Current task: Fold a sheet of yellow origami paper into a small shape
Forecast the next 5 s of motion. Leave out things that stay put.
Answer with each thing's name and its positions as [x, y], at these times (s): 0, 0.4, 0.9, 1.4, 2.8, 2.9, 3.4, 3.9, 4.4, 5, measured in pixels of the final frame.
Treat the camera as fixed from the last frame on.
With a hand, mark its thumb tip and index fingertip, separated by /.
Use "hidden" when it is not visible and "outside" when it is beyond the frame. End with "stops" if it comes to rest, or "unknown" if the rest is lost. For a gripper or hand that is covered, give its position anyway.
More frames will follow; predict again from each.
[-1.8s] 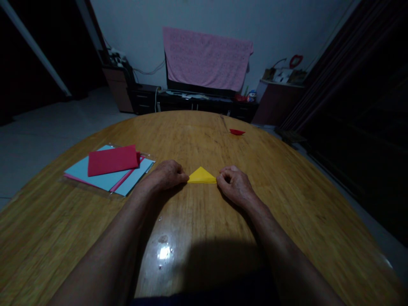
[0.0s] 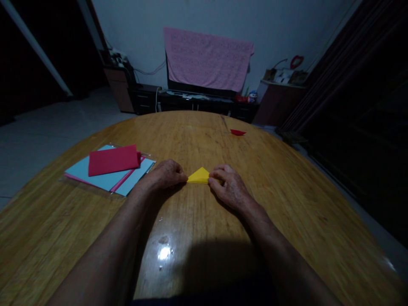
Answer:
right hand: [212, 179]/[210, 179] [208, 178]/[210, 182] [209, 179]/[211, 184] [204, 180]/[203, 183] [208, 181]/[211, 186] [208, 181]/[211, 186] [208, 181]/[211, 186] [208, 181]/[211, 186] [208, 181]/[210, 185] [209, 183]/[200, 184]

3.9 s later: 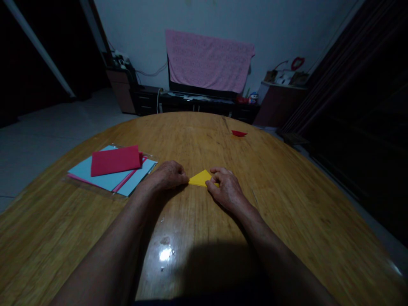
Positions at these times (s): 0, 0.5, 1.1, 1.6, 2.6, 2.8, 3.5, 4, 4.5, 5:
left hand: [186, 179]/[182, 183] [186, 179]/[182, 182] [186, 178]/[181, 181] [189, 181]/[184, 182] [195, 181]/[183, 181] [191, 182]/[180, 179] [197, 180]/[198, 182] [198, 182]/[197, 182] [203, 182]/[198, 182] [206, 182]/[199, 181]
right hand: [209, 182]/[212, 187] [210, 182]/[212, 186] [210, 184]/[201, 185] [211, 184]/[201, 184] [211, 184]/[202, 185] [210, 184]/[201, 185] [210, 185]/[200, 184] [214, 184]/[204, 184] [220, 185]/[218, 188] [220, 182]/[222, 190]

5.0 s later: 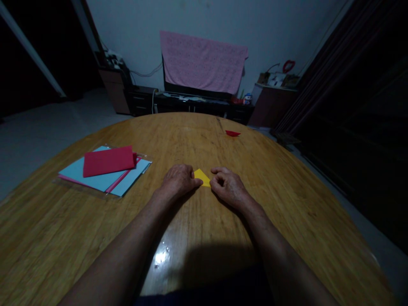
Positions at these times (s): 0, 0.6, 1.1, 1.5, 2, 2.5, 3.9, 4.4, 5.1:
left hand: [200, 181]/[193, 180] [205, 183]/[194, 179] [207, 183]/[194, 179] [206, 183]/[194, 178] [204, 181]/[194, 179] [203, 182]/[194, 179] [189, 183]/[193, 179] stops
right hand: [213, 181]/[215, 188] [213, 182]/[212, 184] [214, 181]/[211, 180] [213, 181]/[210, 180] [212, 182]/[209, 180] [212, 183]/[204, 171] [207, 182]/[205, 174] [204, 183]/[204, 175] [204, 184]/[205, 177]

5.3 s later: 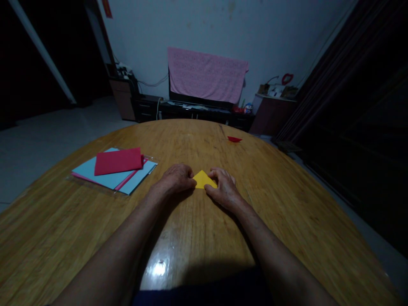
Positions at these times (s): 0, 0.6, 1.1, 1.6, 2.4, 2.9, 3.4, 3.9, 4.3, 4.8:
yellow folded origami paper: [203, 179] [211, 170] [209, 167] [202, 176] [213, 181] [210, 183] [210, 186] [210, 187] stops
left hand: [193, 183]/[192, 181] [197, 162]/[196, 168] [195, 168]/[199, 168] [195, 169]/[198, 169] [205, 173]/[209, 173] [206, 171]/[209, 176] [207, 171]/[207, 177] [204, 172]/[205, 175] stops
right hand: [207, 186]/[209, 178] [216, 174]/[212, 168] [218, 174]/[213, 170] [212, 186]/[203, 177] [211, 167]/[210, 169] [209, 169]/[207, 171] [208, 170]/[207, 173] [208, 171]/[207, 174] [206, 172]/[205, 176] [206, 172]/[205, 178]

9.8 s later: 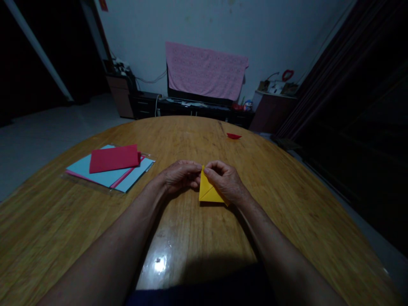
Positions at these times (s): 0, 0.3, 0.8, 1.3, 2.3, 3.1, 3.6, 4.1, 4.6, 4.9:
yellow folded origami paper: [208, 189] [209, 191] [210, 186] [206, 173] [212, 172] [210, 178] [208, 181] [211, 183] [210, 185] [210, 175]
left hand: [203, 169]/[203, 172] [203, 170]/[203, 174] [204, 167]/[203, 170] [207, 164]/[203, 165] [208, 159]/[207, 160] [209, 163]/[206, 166] [210, 165]/[207, 167] [211, 170]/[210, 171] [210, 171]/[210, 171] [206, 166]/[204, 168]
right hand: [205, 169]/[206, 170] [205, 170]/[206, 170] [206, 167]/[205, 168] [206, 165]/[202, 167] [213, 156]/[210, 158] [212, 156]/[207, 159] [211, 159]/[209, 160] [213, 157]/[213, 161] [211, 159]/[211, 164] [218, 153]/[211, 156]

